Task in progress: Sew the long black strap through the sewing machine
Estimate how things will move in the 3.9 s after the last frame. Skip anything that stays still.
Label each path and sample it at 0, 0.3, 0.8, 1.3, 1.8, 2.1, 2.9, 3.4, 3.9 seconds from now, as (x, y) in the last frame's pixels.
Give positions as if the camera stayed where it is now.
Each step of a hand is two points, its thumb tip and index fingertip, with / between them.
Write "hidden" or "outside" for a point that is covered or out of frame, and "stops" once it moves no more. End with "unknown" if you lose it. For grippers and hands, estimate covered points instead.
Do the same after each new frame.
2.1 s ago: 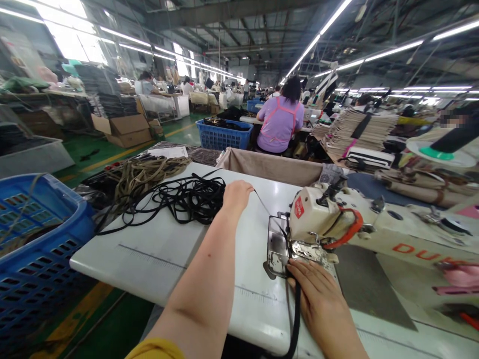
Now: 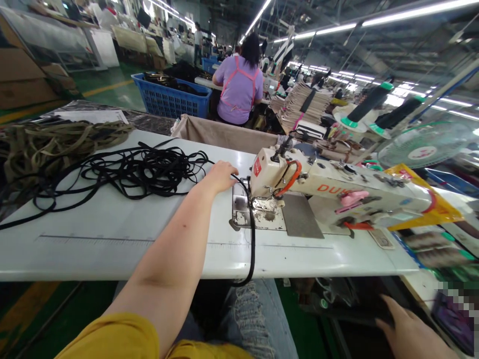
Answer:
long black strap: (249, 197) (249, 199) (249, 197) (249, 196) (250, 197) (248, 195) (250, 202) (249, 198) (246, 183)
left hand: (236, 180)/(238, 176) (238, 184)/(238, 179) (239, 187)/(240, 180) (238, 189)/(242, 180) (240, 188)/(245, 179) (243, 189)/(245, 184) (242, 183)/(242, 185) (238, 175)/(237, 176) (229, 162)/(227, 163)
right hand: (366, 300)/(363, 292) (272, 264)/(269, 256) (266, 270)/(268, 281) (281, 288)/(275, 265) (248, 260)/(240, 247) (253, 225)/(247, 217) stops

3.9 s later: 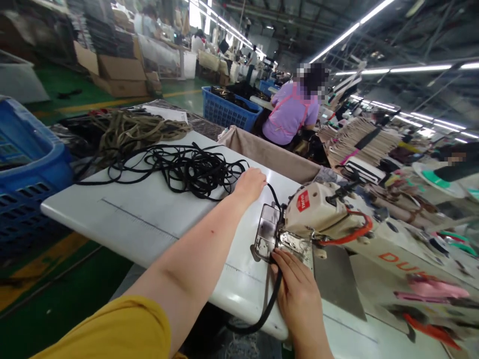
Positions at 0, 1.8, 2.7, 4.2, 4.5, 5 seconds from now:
long black strap: (279, 211) (267, 212) (271, 214) (277, 218) (275, 216) (272, 211)
left hand: (266, 182)/(263, 183) (217, 135)/(213, 148) (219, 143)/(217, 143) (270, 193)/(268, 193) (263, 183)/(262, 183) (251, 166)/(251, 168)

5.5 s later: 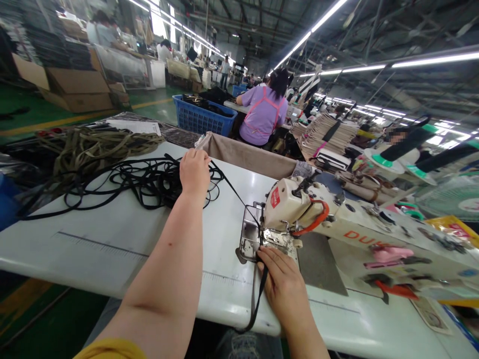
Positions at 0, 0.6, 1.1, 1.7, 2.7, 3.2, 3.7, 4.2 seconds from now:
long black strap: (249, 210) (247, 211) (260, 228) (260, 225) (253, 214) (248, 212) stops
left hand: (207, 159)/(209, 161) (184, 154)/(185, 152) (248, 214)/(249, 206) (247, 209)/(249, 209) (228, 173)/(227, 174) (210, 163)/(211, 164) (188, 154)/(191, 155) (157, 152)/(160, 148)

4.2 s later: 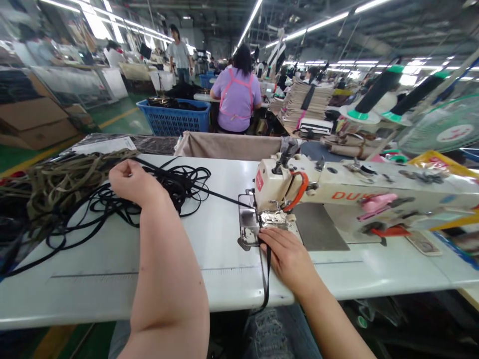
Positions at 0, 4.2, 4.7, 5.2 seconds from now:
long black strap: (239, 203) (253, 192) (250, 194) (251, 198)
left hand: (129, 168)/(131, 163) (241, 173)/(242, 160) (220, 161)/(221, 158) (216, 177)/(219, 175)

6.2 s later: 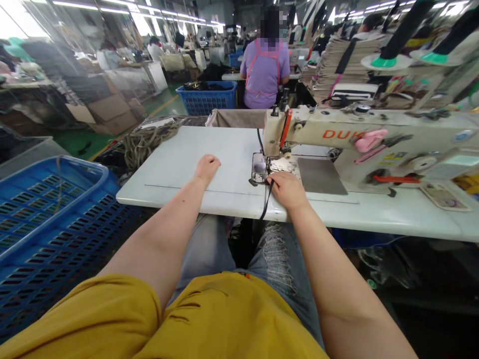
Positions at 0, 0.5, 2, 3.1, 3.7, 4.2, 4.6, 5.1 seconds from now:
long black strap: (263, 155) (267, 165) (267, 161) (268, 162) (268, 163) (267, 161) (266, 156) (262, 152)
left hand: (218, 162)/(219, 165) (219, 162)/(220, 167) (263, 149)/(259, 150) (268, 161)/(269, 160) (265, 162)/(265, 161) (268, 155)/(266, 156) (263, 139)/(258, 145) (252, 124)/(246, 130)

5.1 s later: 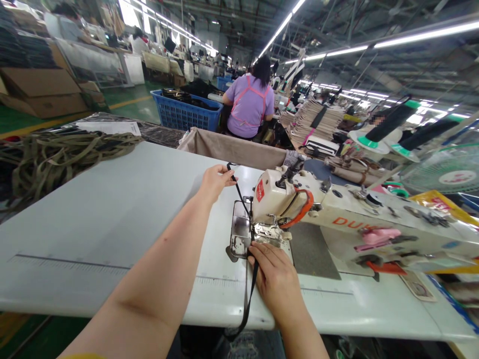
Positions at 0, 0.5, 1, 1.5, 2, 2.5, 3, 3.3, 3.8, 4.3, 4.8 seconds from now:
long black strap: (246, 209) (243, 205) (240, 205) (237, 203) (251, 229) (253, 240) (252, 238) (251, 237) (251, 224) (252, 224) (250, 217)
left hand: (238, 168)/(230, 173) (223, 157)/(218, 162) (206, 150)/(202, 155) unknown
right hand: (252, 257)/(246, 247) (252, 257)/(247, 247) (253, 257)/(247, 246) (253, 257)/(247, 246) (260, 261)/(259, 249) (269, 295)/(266, 304) outside (292, 331)/(282, 302) (249, 255)/(243, 246) (252, 261)/(247, 249) (255, 259)/(247, 248)

